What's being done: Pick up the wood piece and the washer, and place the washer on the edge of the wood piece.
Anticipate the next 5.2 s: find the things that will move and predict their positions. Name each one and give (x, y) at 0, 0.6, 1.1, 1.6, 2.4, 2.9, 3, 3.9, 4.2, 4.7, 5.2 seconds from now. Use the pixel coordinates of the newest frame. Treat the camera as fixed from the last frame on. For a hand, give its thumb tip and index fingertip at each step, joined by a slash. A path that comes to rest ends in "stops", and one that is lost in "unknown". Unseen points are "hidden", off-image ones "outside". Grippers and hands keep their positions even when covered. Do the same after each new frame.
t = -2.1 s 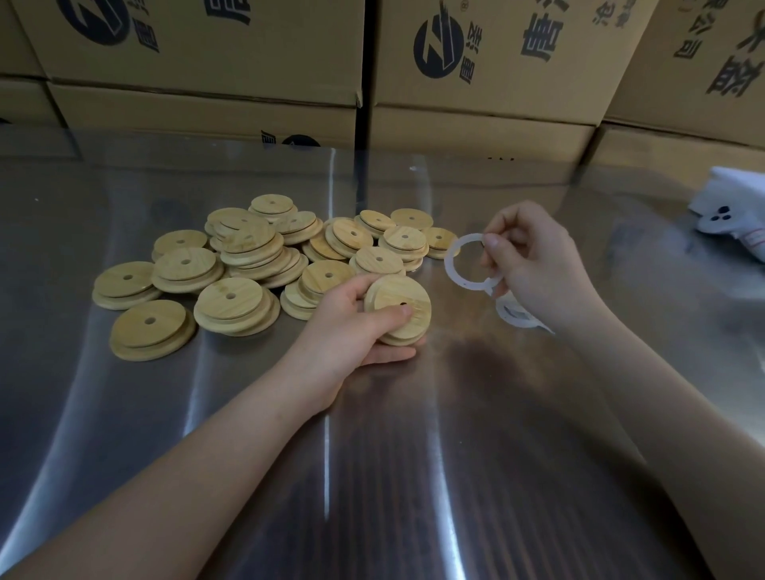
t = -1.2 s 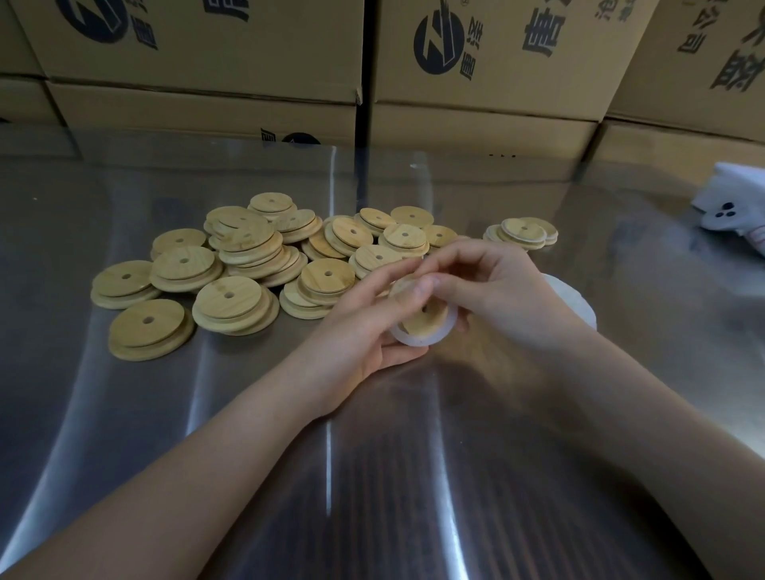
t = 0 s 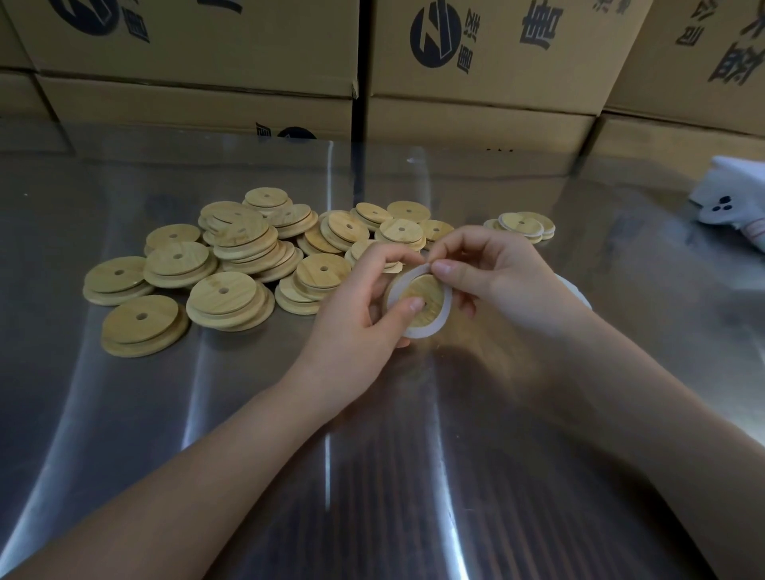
round wooden lid with hole: (415, 303) (416, 302) (406, 294) (402, 280) (395, 265) (389, 276) (389, 284) (403, 288) (408, 291) (393, 288) (395, 288)
translucent white ring washer: (418, 301) (420, 302) (409, 292) (405, 277) (396, 264) (389, 276) (391, 285) (404, 289) (411, 292) (395, 289) (397, 289)
left hand: (422, 300)/(430, 264) (413, 294)/(430, 262) (401, 282)/(412, 259) (390, 270)/(399, 242) (380, 264)/(386, 231) (391, 275)/(384, 244) (396, 285)/(395, 239) (399, 289)/(415, 227) (404, 294)/(421, 235) (398, 291)/(397, 253) (395, 286)/(410, 239)
right hand: (432, 265)/(429, 270) (431, 269)/(430, 274) (429, 267)/(427, 266) (434, 263)/(428, 254) (432, 265)/(449, 243) (421, 271)/(436, 252) (420, 273)/(437, 250) (434, 269)/(461, 233) (441, 277)/(462, 238) (419, 269)/(442, 243) (424, 268)/(461, 232)

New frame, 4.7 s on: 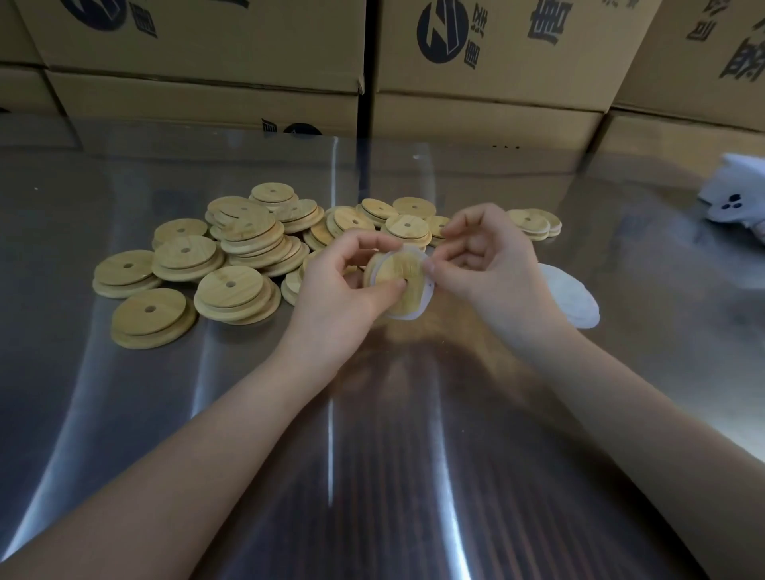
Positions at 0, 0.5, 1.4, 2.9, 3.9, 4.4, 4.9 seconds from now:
left hand: (404, 285)/(404, 247) (402, 280)/(417, 233) (410, 290)/(404, 260) (408, 281)/(418, 256) (405, 278)/(405, 233) (401, 274)/(406, 238) (396, 265)/(386, 223)
right hand: (425, 264)/(449, 237) (431, 262)/(468, 226) (429, 268)/(451, 237) (431, 272)/(460, 238) (437, 256)/(466, 222) (438, 257)/(465, 223) (414, 274)/(408, 274)

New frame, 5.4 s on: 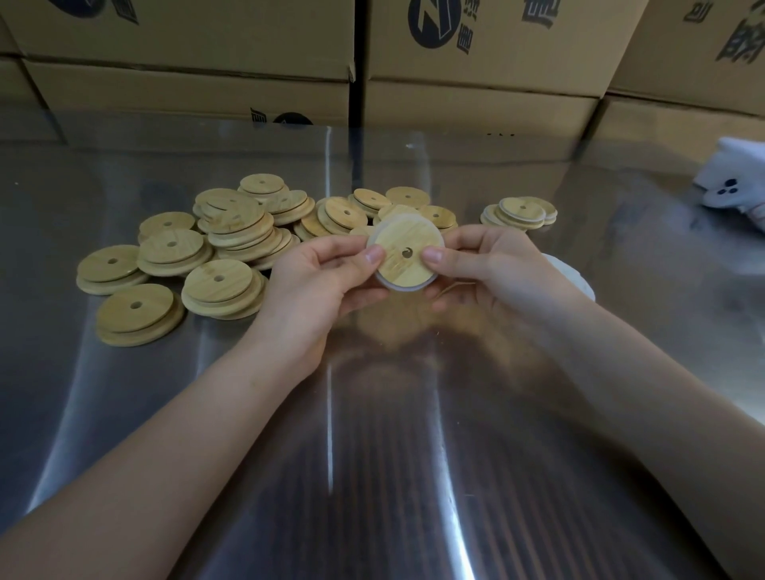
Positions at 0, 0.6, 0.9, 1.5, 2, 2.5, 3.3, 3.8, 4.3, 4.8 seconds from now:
round wooden lid with hole: (405, 252) (403, 244) (398, 243) (408, 233) (521, 209) (507, 216) (499, 212) stops
translucent white ring washer: (405, 254) (402, 246) (398, 244) (406, 234) (521, 210) (507, 217) stops
translucent white ring washer: hidden hidden hidden hidden (506, 263) (506, 263) (506, 263) (508, 259) (486, 287) (467, 254)
left hand: (377, 251)/(379, 242) (373, 255)/(378, 244) (368, 250)/(377, 238) (366, 243)/(377, 229) (403, 276)/(420, 272) (398, 279)/(421, 277) (399, 279)/(422, 278) (397, 283)/(421, 283) (397, 279)/(420, 279) (350, 274)/(318, 238)
right hand: (425, 256)/(417, 262) (440, 233)/(412, 250) (441, 235)/(415, 248) (433, 236)/(417, 237) (541, 203)/(549, 191) (512, 224)/(523, 204) (513, 221)/(519, 214) (501, 260)/(495, 244) (472, 269)/(463, 267) (470, 229)/(463, 225)

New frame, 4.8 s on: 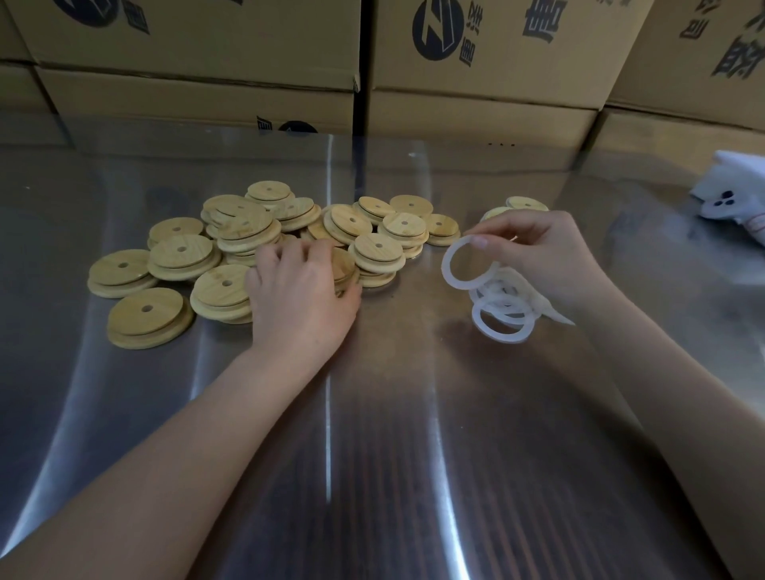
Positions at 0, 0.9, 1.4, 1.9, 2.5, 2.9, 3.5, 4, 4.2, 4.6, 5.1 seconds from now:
round wooden lid with hole: (333, 269) (373, 258) (399, 269) (420, 284) (416, 283) (418, 282) (417, 284) (416, 283) (419, 284) (417, 288) (414, 288)
translucent white ring washer: (470, 262) (446, 265) (436, 273) (428, 283) (418, 282) (417, 280) (419, 284) (421, 283) (421, 283) (421, 286) (412, 288)
left hand: (355, 280)/(324, 244) (397, 292)/(374, 212) (402, 314)/(394, 243) (440, 298)/(425, 248) (413, 275)/(420, 224) (411, 273)/(423, 239) (410, 274)/(426, 242) (413, 274)/(419, 222) (412, 267)/(414, 243) (408, 266)/(407, 265) (412, 273)/(423, 243)
right hand: (473, 238)/(466, 234) (456, 239)/(450, 248) (445, 242)/(442, 253) (429, 253)/(432, 257) (427, 252)/(428, 255) (432, 252)/(432, 255) (437, 255)/(434, 257) (438, 257)/(441, 259) (439, 257)/(442, 259) (436, 260)/(439, 261) (432, 264)/(432, 260)

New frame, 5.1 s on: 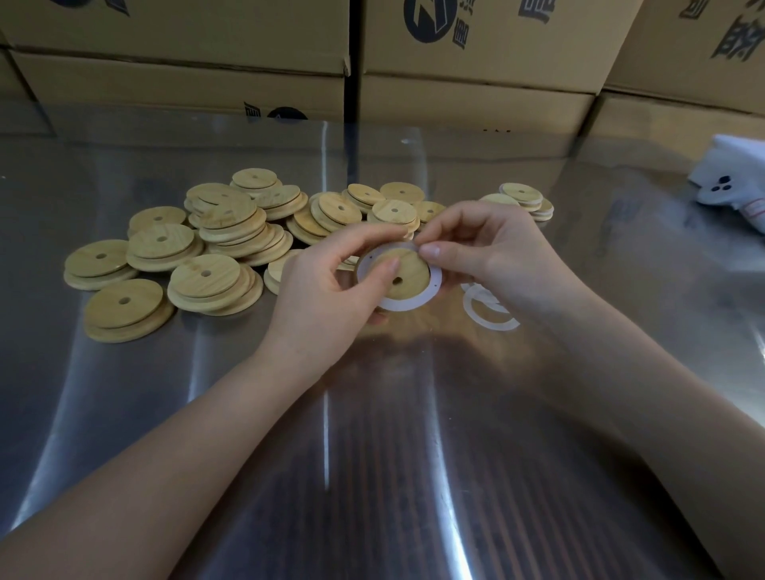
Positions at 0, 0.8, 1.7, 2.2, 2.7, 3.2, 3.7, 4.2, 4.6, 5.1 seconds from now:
round wooden lid with hole: (398, 276) (380, 255) (386, 253) (391, 263) (394, 264) (388, 262) (385, 272) (389, 274) (381, 278) (383, 281)
translucent white ring washer: (399, 276) (380, 251) (387, 253) (392, 264) (396, 264) (388, 262) (387, 274) (391, 275) (383, 278) (386, 281)
left hand: (398, 261)/(409, 230) (367, 236)/(377, 213) (380, 255)/(385, 209) (386, 272)/(405, 227) (386, 270)/(405, 226) (380, 276)/(401, 220) (390, 266)/(406, 226) (387, 269)/(408, 222) (387, 266)/(396, 236) (391, 270)/(405, 237)
right hand: (420, 251)/(420, 247) (419, 246)/(418, 232) (422, 249)/(411, 228) (426, 241)/(447, 207) (431, 243)/(457, 206) (425, 244)/(441, 219) (420, 251)/(441, 217) (425, 257)/(447, 220) (410, 258)/(435, 228) (418, 266)/(439, 224)

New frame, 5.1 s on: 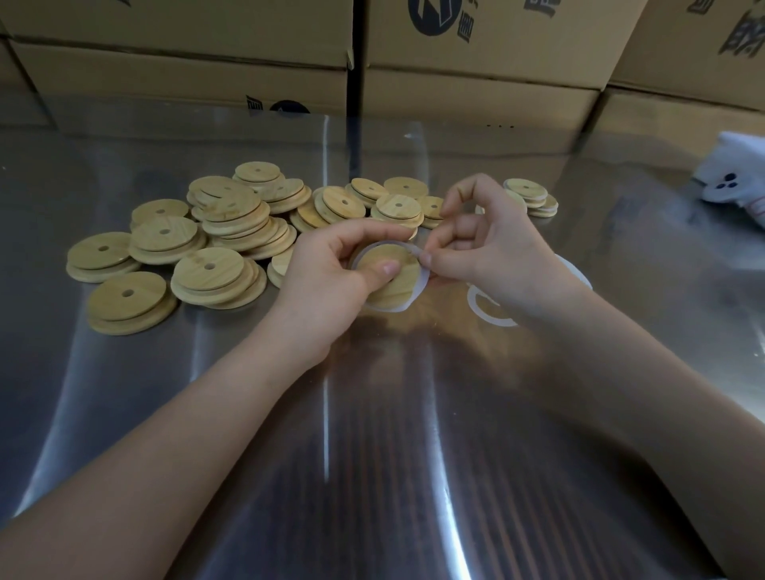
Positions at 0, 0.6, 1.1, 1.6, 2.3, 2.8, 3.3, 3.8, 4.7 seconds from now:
round wooden lid with hole: (388, 276) (385, 274) (386, 273) (389, 270) (392, 272) (393, 276) (393, 274) (381, 263) (390, 254)
translucent white ring washer: (391, 276) (387, 273) (387, 273) (390, 270) (393, 272) (395, 276) (394, 274) (381, 265) (390, 255)
left hand: (396, 265)/(411, 231) (388, 260)/(403, 230) (392, 264)/(408, 239) (391, 265)/(411, 242) (395, 264)/(410, 230) (398, 260)/(410, 224) (394, 257)/(408, 225) (376, 251)/(393, 224) (375, 235)/(386, 215)
right hand: (424, 261)/(445, 219) (420, 258)/(440, 219) (416, 258)/(436, 214) (421, 252)/(447, 209) (414, 256)/(447, 214) (420, 255)/(450, 211) (421, 251)/(449, 210) (420, 258)/(440, 221) (405, 254)/(406, 234)

